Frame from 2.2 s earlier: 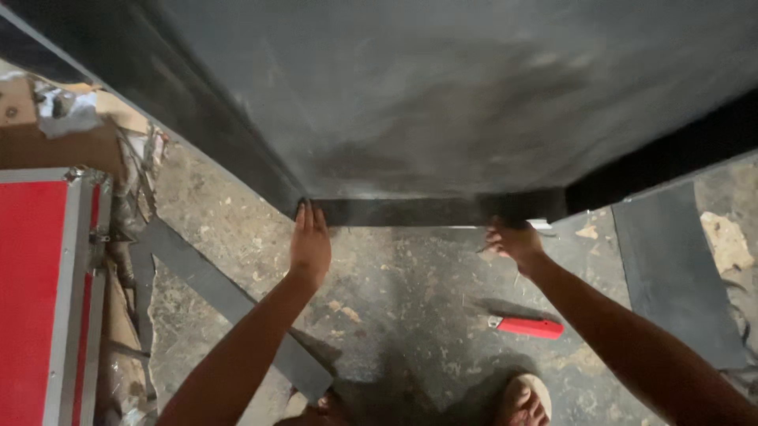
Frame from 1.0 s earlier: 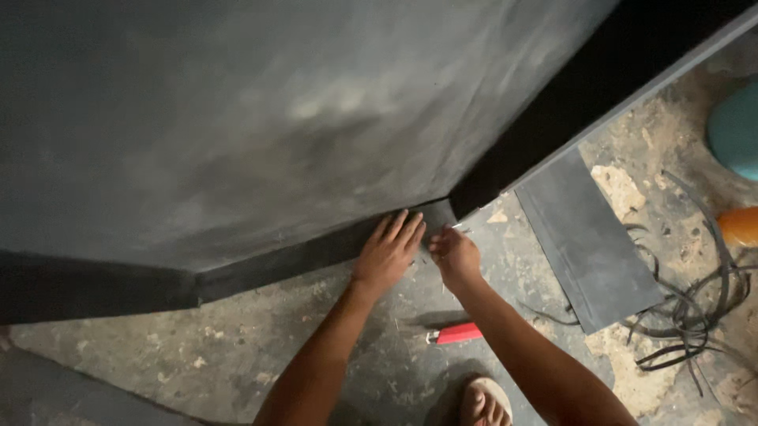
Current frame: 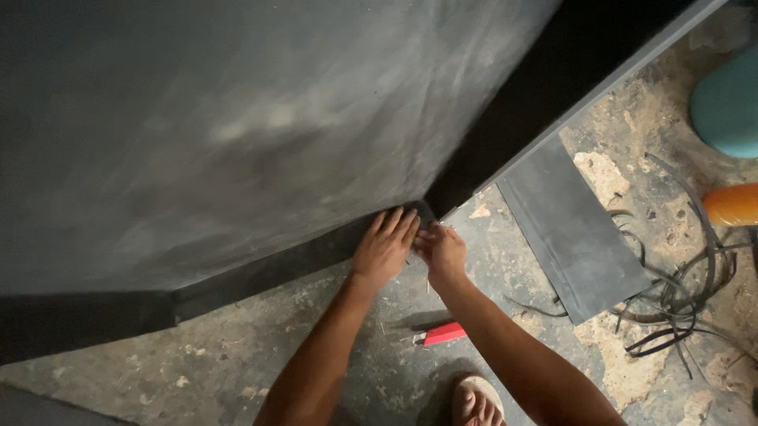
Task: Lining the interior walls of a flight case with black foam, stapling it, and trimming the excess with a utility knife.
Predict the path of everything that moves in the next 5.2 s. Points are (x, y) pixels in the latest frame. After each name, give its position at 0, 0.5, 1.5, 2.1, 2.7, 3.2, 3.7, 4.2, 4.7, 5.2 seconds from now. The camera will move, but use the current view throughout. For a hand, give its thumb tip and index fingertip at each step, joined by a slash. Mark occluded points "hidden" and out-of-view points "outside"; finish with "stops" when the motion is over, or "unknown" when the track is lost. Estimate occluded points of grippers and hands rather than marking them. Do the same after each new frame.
left hand: (407, 250)/(418, 227) (404, 249)/(415, 228) (414, 242)/(430, 216) (397, 257)/(409, 228) (344, 280)/(360, 245) (342, 269)/(351, 250) (339, 271)/(339, 257) (338, 268)/(343, 258) (338, 274)/(338, 259) (351, 279)/(362, 251)
right hand: (435, 229)/(430, 233) (435, 227)/(430, 233) (432, 223)/(423, 234) (431, 220)/(421, 237) (389, 247)/(387, 256) (384, 245)/(383, 255) (385, 245)/(382, 255) (363, 253)/(363, 265) (363, 251)/(364, 264) (395, 239)/(390, 250)

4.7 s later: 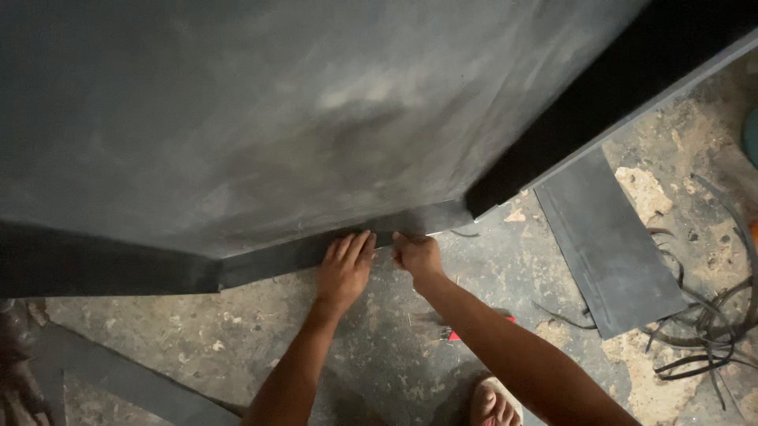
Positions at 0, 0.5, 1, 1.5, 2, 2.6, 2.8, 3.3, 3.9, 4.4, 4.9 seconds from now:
left hand: (372, 261)/(374, 246) (384, 268)/(397, 242) (396, 278)/(415, 234) (388, 261)/(412, 231) (361, 274)/(365, 241) (350, 281)/(348, 245) (351, 281)/(348, 246) (346, 280)/(348, 246) (373, 281)/(370, 247) (377, 263)/(404, 238) (405, 255)/(427, 229)
right hand: (397, 243)/(397, 255) (428, 234)/(423, 245) (425, 231)/(423, 245) (426, 234)/(425, 247) (425, 236)/(422, 250) (407, 275)/(411, 232) (409, 274)/(411, 229) (434, 253)/(438, 219) (443, 263)/(451, 226) (487, 232)/(504, 220) (483, 205)/(496, 206)

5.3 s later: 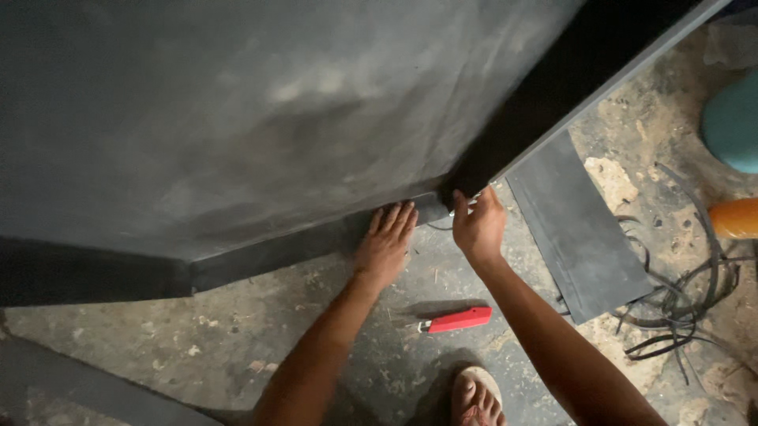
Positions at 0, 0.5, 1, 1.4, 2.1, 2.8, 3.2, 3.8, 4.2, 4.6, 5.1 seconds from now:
red utility knife: (457, 319) (457, 319) (457, 319) (457, 319) (457, 319) (457, 319) (457, 319) (457, 319) (457, 319) (457, 319) (442, 331)
left hand: (400, 256)/(417, 220) (436, 235)/(446, 208) (381, 272)/(375, 228) (256, 295)/(227, 266) (412, 273)/(391, 231) (306, 287)/(289, 252) (230, 310)/(197, 283) (435, 253)/(415, 219) (444, 250)/(437, 212) (258, 310)/(238, 270) (236, 296)/(195, 293)
right hand: (457, 197)/(467, 196) (459, 197)/(470, 196) (463, 197)/(471, 199) (464, 196)/(473, 199) (464, 197)/(473, 200) (460, 198)/(468, 200) (457, 198)/(466, 200) (459, 201)/(469, 201) (460, 200)/(470, 201) (461, 197)/(470, 198) (449, 331)/(451, 298)

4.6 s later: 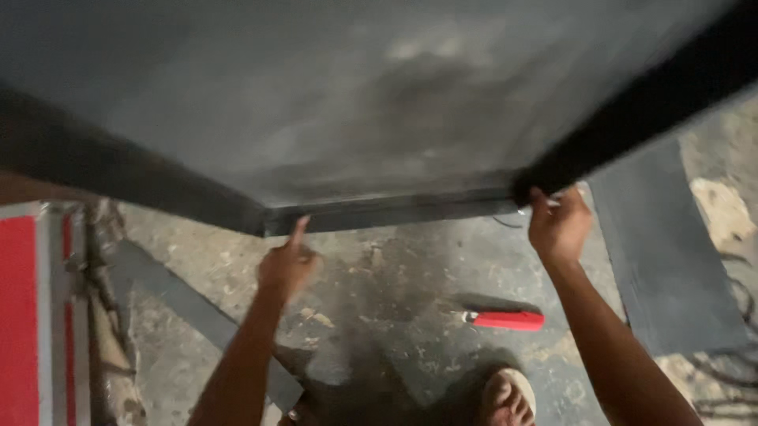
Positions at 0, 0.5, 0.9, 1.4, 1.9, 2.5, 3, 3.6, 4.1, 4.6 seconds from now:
red utility knife: (506, 319) (498, 321) (483, 302) (347, 245) (285, 236) (277, 236) (279, 236) (292, 234) (286, 235) (279, 236)
left hand: (321, 263)/(309, 224) (303, 247)/(269, 237) (304, 242)/(299, 251) (276, 244)/(283, 244) (288, 238)/(299, 247) (285, 241)/(291, 245) (282, 244)/(283, 240) (269, 268)/(276, 268) (288, 240)/(299, 248) (290, 244)/(297, 243)
right hand: (539, 196)/(548, 199) (495, 329)/(504, 298) (494, 309)/(491, 303) (366, 259)/(359, 244) (310, 243)/(289, 234) (305, 242)/(291, 237) (307, 245)/(296, 239) (322, 244)/(324, 241) (315, 241)/(298, 235) (308, 243)/(297, 239)

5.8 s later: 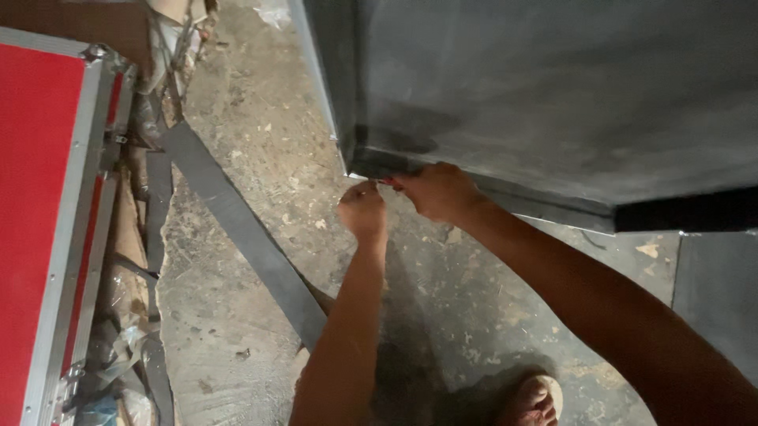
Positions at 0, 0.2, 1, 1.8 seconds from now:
red utility knife: (397, 182) (394, 182) (469, 198) (470, 200)
thin black foam sliver: (366, 187) (367, 188) (409, 191) (425, 199)
left hand: (368, 190)/(375, 195) (372, 193)/(375, 190) (328, 250)/(318, 235) (417, 203)/(410, 205)
right hand: (409, 198)/(395, 187) (408, 194)/(387, 182) (487, 215)/(459, 202) (484, 223)/(468, 210)

